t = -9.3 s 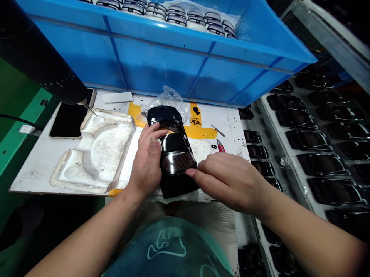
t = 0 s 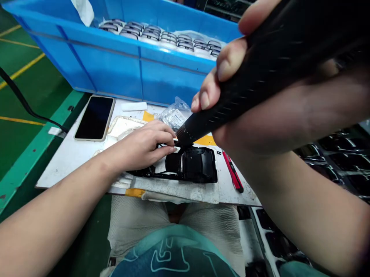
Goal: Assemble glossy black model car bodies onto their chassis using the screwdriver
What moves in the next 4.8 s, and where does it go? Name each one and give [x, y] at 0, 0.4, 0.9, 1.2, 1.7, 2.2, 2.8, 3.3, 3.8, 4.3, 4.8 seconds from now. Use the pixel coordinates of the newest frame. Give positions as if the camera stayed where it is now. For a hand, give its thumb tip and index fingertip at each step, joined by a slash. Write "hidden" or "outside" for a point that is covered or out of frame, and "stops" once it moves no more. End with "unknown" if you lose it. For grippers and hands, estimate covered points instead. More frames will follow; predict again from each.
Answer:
glossy black model car body: [171, 163] [178, 162] [183, 153] [196, 122] [174, 125] [159, 129] [173, 159] [167, 159] stops
black-rimmed clear model car window: hidden hidden [217, 180] [217, 180] [251, 147] [246, 152] hidden hidden hidden hidden hidden
red utility knife: [232, 171] [232, 171] [232, 171] [232, 171] [232, 171] [232, 171] [232, 171] [232, 171] [228, 160] [258, 175] [318, 227]
left hand: [175, 149]/[175, 152] [193, 169]/[190, 129] [182, 178]/[196, 127] [195, 156]/[194, 85] [180, 153]/[164, 97] [165, 152]/[149, 103] [178, 188]/[184, 135] unknown

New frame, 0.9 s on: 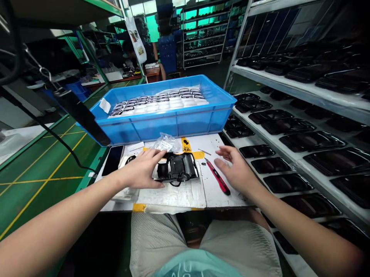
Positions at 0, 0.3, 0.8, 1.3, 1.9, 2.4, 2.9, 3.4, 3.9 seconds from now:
glossy black model car body: [163, 168] [161, 147] [153, 152] [147, 156] [158, 174] [153, 175] stops
black-rimmed clear model car window: [175, 181] [175, 181] [190, 153] [179, 157] [203, 175] [188, 197] [158, 206] [132, 202] [145, 219]
red utility knife: [218, 177] [218, 177] [218, 177] [218, 177] [218, 177] [218, 177] [212, 168] [231, 173] [216, 188]
left hand: [163, 186]/[167, 150] [161, 167]/[154, 129] [156, 168]/[144, 138] [151, 170]/[138, 143] [163, 194]/[163, 156] [212, 228]/[190, 165] [198, 231]/[172, 166] [182, 221]/[163, 167] [186, 229]/[177, 176]
right hand: [213, 158]/[217, 147] [177, 193]/[178, 162] [186, 160]/[187, 145] [188, 154]/[181, 150] [207, 196]/[214, 160] [194, 228]/[189, 181] [214, 172]/[216, 162] [225, 164]/[226, 163] [211, 202]/[202, 187]

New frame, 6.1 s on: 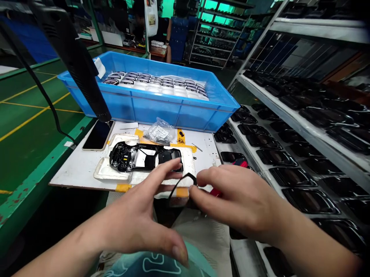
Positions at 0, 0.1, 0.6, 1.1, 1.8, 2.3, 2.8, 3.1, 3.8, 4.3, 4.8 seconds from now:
black-rimmed clear model car window: [183, 194] [178, 197] [174, 201] [178, 228] [176, 227] [175, 225] [173, 219] [175, 223] stops
red utility knife: [230, 178] [235, 168] [221, 193] [210, 199] [205, 200] [205, 201] [201, 203] [204, 200] [203, 202] [203, 202] [199, 202]
left hand: [189, 260]/[178, 159] [187, 256]/[182, 162] [192, 249]/[185, 163] [200, 272]/[202, 178] outside/[198, 180] [199, 273]/[200, 181] [190, 257]/[198, 181] [196, 276]/[200, 181] [195, 274]/[198, 181] [197, 270]/[194, 181] [192, 268]/[189, 182]
right hand: [201, 196]/[193, 196] [196, 214]/[191, 205] [216, 196]/[206, 183] [207, 229]/[204, 203] [197, 233]/[195, 200] [199, 241]/[199, 204] [193, 222]/[199, 209] [197, 242]/[198, 205] [193, 237]/[195, 203] [194, 231]/[196, 202] [189, 232]/[196, 205]

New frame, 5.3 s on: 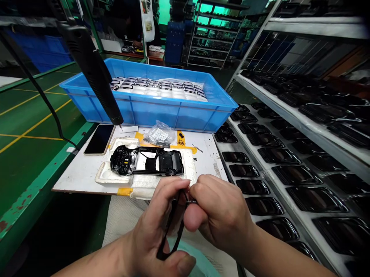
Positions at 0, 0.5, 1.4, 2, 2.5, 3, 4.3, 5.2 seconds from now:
black-rimmed clear model car window: [173, 224] [173, 224] [171, 226] [168, 225] [161, 221] [163, 228] [162, 225] [163, 221]
red utility knife: [194, 202] [194, 204] [196, 206] [194, 205] [228, 204] [221, 188] [210, 187] [212, 186]
left hand: [192, 271]/[186, 181] outside/[185, 182] [188, 271]/[190, 185] [183, 257]/[189, 185] [165, 258]/[180, 180] [141, 185]/[194, 173] [147, 198]/[189, 177] [152, 188]/[192, 179]
right hand: [185, 223]/[192, 207] [185, 226]/[192, 207] [181, 240]/[195, 207] [176, 237]/[195, 208] [205, 203]/[204, 192] [186, 199]/[190, 193] [179, 196]/[190, 196] [177, 198]/[190, 191]

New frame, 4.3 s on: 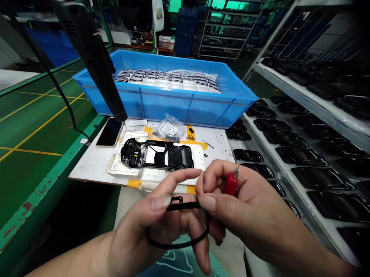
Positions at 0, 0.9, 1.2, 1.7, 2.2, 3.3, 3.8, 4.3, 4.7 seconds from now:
black-rimmed clear model car window: [177, 224] [177, 219] [177, 217] [169, 199] [179, 206] [188, 185] [186, 203] [184, 182] [190, 188]
red utility knife: [231, 186] [234, 186] [231, 183] [234, 174] [222, 201] [232, 201] [228, 203] [220, 194] [212, 192]
left hand: [161, 194]/[206, 174] [166, 183]/[208, 176] [163, 183]/[207, 178] [155, 215]/[186, 167] [186, 200]/[188, 168] [200, 254]/[157, 154] [208, 256]/[212, 171] [193, 194]/[196, 149] [195, 201]/[195, 157]
right hand: [195, 194]/[207, 195] [192, 196]/[206, 189] [194, 188]/[204, 187] [217, 172]/[207, 175] [188, 192]/[187, 198] [203, 184]/[194, 183] [206, 211]/[193, 204] [209, 198]/[199, 185] [193, 204]/[208, 199]

